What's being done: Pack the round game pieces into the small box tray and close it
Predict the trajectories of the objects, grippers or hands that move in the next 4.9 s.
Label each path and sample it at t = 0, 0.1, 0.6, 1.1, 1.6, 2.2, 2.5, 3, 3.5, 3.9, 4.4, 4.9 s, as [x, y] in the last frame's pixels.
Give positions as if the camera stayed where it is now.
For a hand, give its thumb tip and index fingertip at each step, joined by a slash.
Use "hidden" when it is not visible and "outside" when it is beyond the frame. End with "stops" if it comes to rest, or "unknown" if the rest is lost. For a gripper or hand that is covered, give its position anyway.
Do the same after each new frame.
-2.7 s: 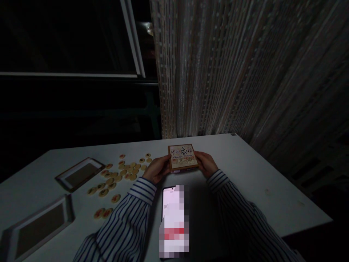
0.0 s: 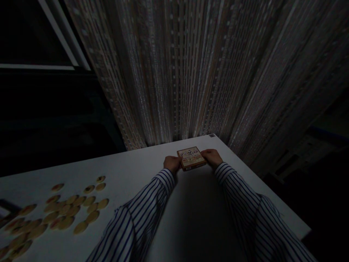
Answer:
right hand: [201, 155]/[200, 155] [201, 155]/[200, 155] [201, 155]/[201, 156] [200, 156]/[198, 151] [200, 159]/[198, 153] [197, 156]/[196, 148] [194, 155]/[192, 148] [194, 155]/[193, 148] [199, 168]/[197, 156] stops

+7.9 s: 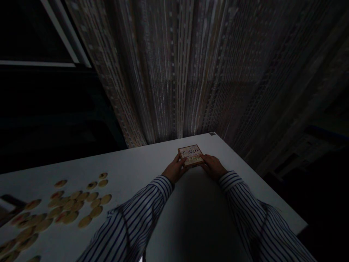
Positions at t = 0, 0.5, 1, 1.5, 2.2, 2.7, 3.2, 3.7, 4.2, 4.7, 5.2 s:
left hand: [186, 170]/[188, 158] [186, 169]/[188, 158] [186, 170]/[187, 157] [184, 172]/[182, 159] [155, 183]/[155, 170] [119, 210]/[127, 195] [100, 238]/[113, 220] [111, 246]/[122, 229] [109, 248]/[122, 230] [105, 250]/[119, 231] [103, 255]/[115, 235]
right hand: [202, 166]/[200, 156] [202, 165]/[200, 156] [201, 166]/[200, 156] [204, 166]/[205, 152] [201, 182]/[200, 163] [176, 207]/[174, 186] [156, 220]/[152, 208] [145, 229]/[139, 221] [143, 235]/[133, 227] [145, 234]/[135, 225] [144, 232]/[139, 222]

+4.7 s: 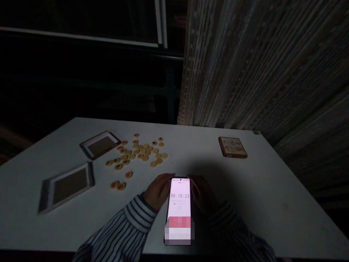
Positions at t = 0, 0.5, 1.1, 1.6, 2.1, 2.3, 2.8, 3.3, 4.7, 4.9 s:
white box tray with brown bottom: [69, 186] [69, 186] [69, 186] [69, 186] [69, 186] [69, 186] [69, 186] [67, 188] [62, 186] [57, 184]
left hand: [169, 182]/[175, 176] [169, 184]/[173, 177] [134, 197]/[137, 196] [79, 204]/[84, 197] [16, 221]/[22, 213] [1, 227]/[7, 218] [13, 221]/[20, 212] [30, 212]/[35, 202] [30, 209]/[25, 199] [23, 210]/[20, 199]
right hand: [193, 185]/[186, 177] [193, 184]/[188, 177] [183, 182]/[181, 174] [146, 178]/[142, 173] [110, 183]/[110, 180] [102, 187]/[102, 184] [89, 185]/[90, 183] [86, 180]/[92, 184] [81, 180]/[84, 181] [79, 179]/[80, 177]

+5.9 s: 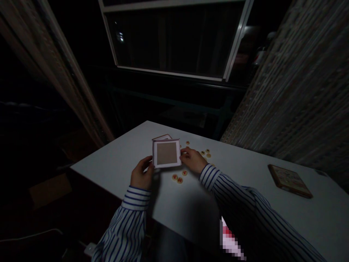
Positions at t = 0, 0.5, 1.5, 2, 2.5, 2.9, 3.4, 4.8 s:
white box tray with brown bottom: [167, 154] [181, 154] [204, 155] [216, 158] [227, 162] [231, 165] [235, 166] [233, 170]
left hand: [155, 163]/[152, 157] [169, 164]/[167, 157] [193, 163]/[191, 157] [203, 165]/[202, 158] [213, 167]/[212, 161] [217, 170]/[218, 164] [221, 170]/[222, 164] [223, 174]/[220, 169]
right hand: [181, 158]/[178, 153] [196, 159]/[192, 154] [219, 163]/[216, 157] [231, 167]/[228, 161] [242, 172]/[238, 166] [247, 175]/[243, 170] [249, 176]/[245, 171] [247, 181]/[241, 174]

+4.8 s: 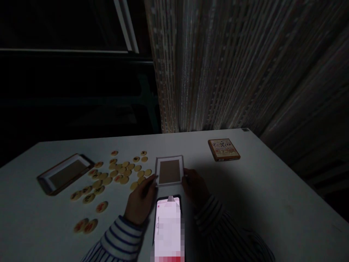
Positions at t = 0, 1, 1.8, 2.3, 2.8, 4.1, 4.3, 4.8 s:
left hand: [155, 185]/[156, 177] [155, 186]/[159, 177] [156, 187]/[157, 178] [157, 189]/[159, 180] [158, 189]/[160, 179] [158, 190]/[159, 180] [157, 190]/[159, 181] [153, 192]/[157, 183]
right hand: [185, 178]/[180, 171] [186, 181]/[184, 173] [186, 180]/[184, 173] [186, 181]/[184, 173] [187, 181]/[185, 174] stops

